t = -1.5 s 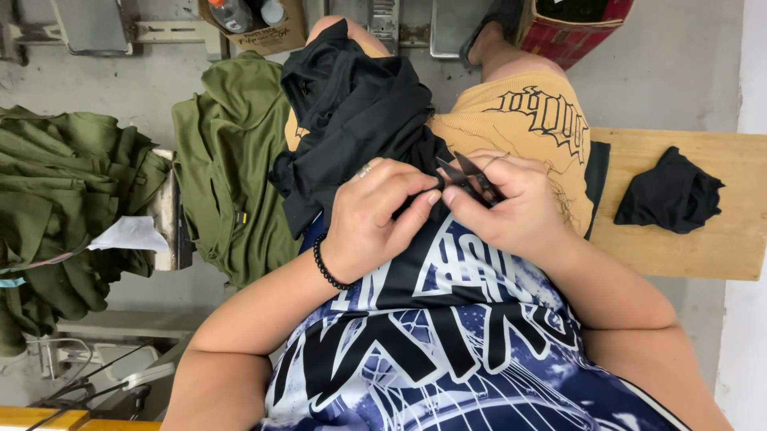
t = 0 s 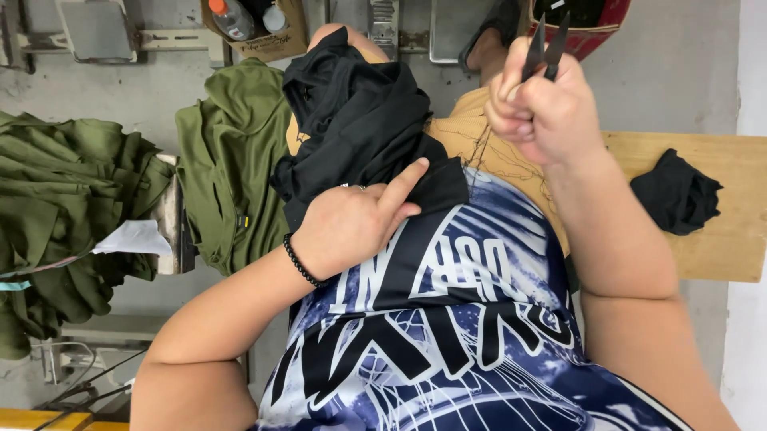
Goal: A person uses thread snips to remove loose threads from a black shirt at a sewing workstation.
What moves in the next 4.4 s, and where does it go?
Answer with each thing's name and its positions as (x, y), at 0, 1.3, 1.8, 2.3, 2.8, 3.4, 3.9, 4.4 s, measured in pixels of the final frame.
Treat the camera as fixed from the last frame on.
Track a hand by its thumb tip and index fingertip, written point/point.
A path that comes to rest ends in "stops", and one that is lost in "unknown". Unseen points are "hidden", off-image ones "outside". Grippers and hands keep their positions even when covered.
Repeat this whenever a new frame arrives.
black shirt: (360, 126) (363, 120) (356, 125) (352, 121) (350, 129) (373, 110) (374, 129) (324, 130)
black thread snips: (543, 55) (562, 4) (514, 74) (460, 154) (470, 139) (478, 127) (418, 133) (460, 49)
left hand: (414, 209)/(416, 173) (377, 203)/(365, 168) (331, 190)/(322, 186) (401, 205)/(376, 188) (394, 200)/(377, 155) (351, 171)/(368, 130) (369, 97)/(361, 92) (229, 76)/(211, 67)
right hand: (504, 95)/(510, 98) (581, 30)/(611, 33) outside (418, 185)/(423, 176) outside/(759, 1) (458, 160)/(474, 147) (387, 171)/(410, 144) (412, 98)/(446, 84)

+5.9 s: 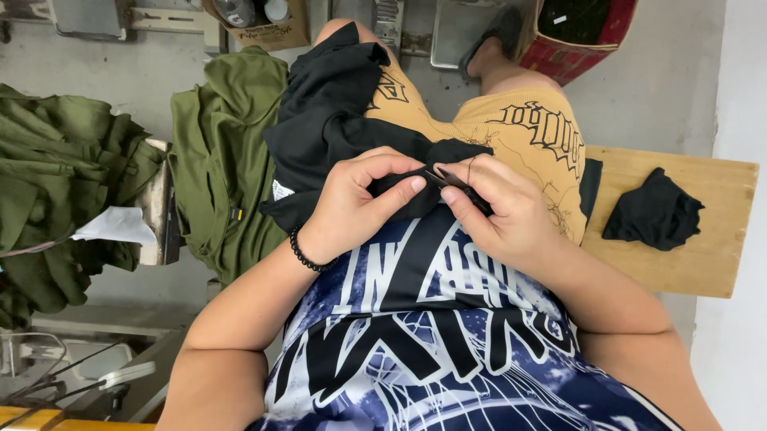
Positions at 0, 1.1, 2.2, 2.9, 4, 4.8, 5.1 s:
right hand: (446, 185)/(435, 165) (450, 184)/(439, 166) (453, 181)/(445, 172) (456, 192)/(441, 178) (458, 196)/(442, 184) (456, 189)/(441, 182) (458, 182)/(449, 187)

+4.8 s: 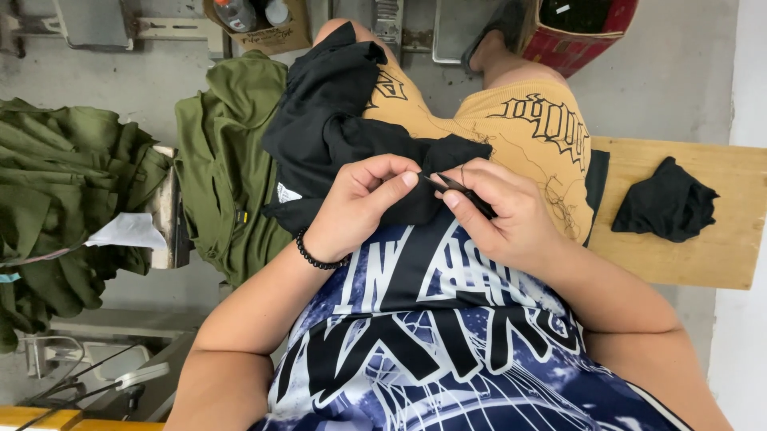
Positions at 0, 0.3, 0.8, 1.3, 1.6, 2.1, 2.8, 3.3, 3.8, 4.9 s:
black shirt: (338, 127) (338, 126) (340, 126) (343, 123) (340, 117) (335, 127) (333, 130) (336, 126) (350, 119) (357, 127)
black thread snips: (461, 192) (459, 187) (447, 182) (467, 161) (471, 184) (488, 151) (467, 154) (481, 149) (508, 142) (543, 93)
left hand: (414, 171)/(427, 172) (419, 175)/(428, 176) (424, 172)/(436, 175) (430, 170)/(433, 169) (431, 165)/(438, 165) (446, 178)/(441, 166) (435, 179)/(435, 183) (426, 173)/(440, 170) (423, 184)/(403, 185) (401, 192)/(392, 184)
right hand: (451, 187)/(435, 181) (452, 181)/(444, 186) (445, 186)/(441, 214) (469, 150)/(459, 164) (466, 165)/(461, 182) (485, 134)/(471, 147) (457, 153)/(447, 168) (470, 144)/(451, 153) (501, 122)/(488, 141) (531, 98)/(527, 117)

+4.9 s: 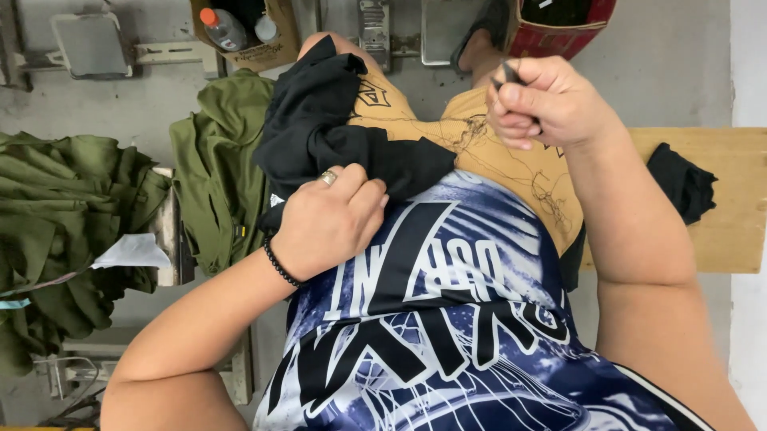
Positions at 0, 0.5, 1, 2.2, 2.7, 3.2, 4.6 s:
black shirt: (336, 138) (336, 140) (336, 140) (323, 153) (334, 159) (287, 170) (313, 125)
black thread snips: (515, 91) (545, 74) (607, 36) (702, 69) hidden hidden (431, 101)
loose black threads: (477, 127) (498, 120) (536, 97) (590, 86) hidden hidden (401, 117)
left hand: (385, 198)/(376, 190) (378, 214)/(377, 185) (356, 208)/(337, 212) (382, 220)/(377, 215) (342, 186)/(313, 134) (343, 126)/(345, 123) (368, 162)/(371, 151)
right hand: (504, 96)/(502, 115) (529, 83)/(538, 103) (595, 47)/(595, 66) outside/(698, 55) unknown

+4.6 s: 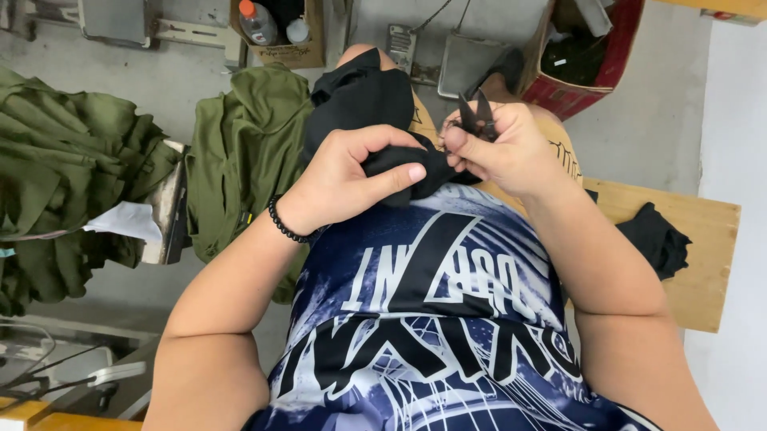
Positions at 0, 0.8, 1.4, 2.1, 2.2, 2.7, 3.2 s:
black shirt: (369, 120) (373, 114) (375, 112) (395, 138) (394, 138) (407, 140) (398, 121)
black thread snips: (477, 120) (471, 143) (467, 159) (495, 146) (511, 147) (745, 102) (759, 119)
loose black threads: (446, 129) (483, 155) (481, 145) (479, 153) (479, 137) (595, 137) (638, 145)
left hand: (421, 161)/(424, 152) (421, 162)/(441, 126) (428, 168)/(451, 130) (408, 172)/(405, 108) (403, 176)/(416, 118) (370, 184)/(393, 120) (470, 182)/(462, 142)
right hand: (444, 132)/(446, 134) (455, 162)/(433, 151) (442, 158)/(435, 160) (467, 152)/(466, 157) (481, 139)/(467, 138) (697, 172)/(703, 118) (707, 103)/(695, 113)

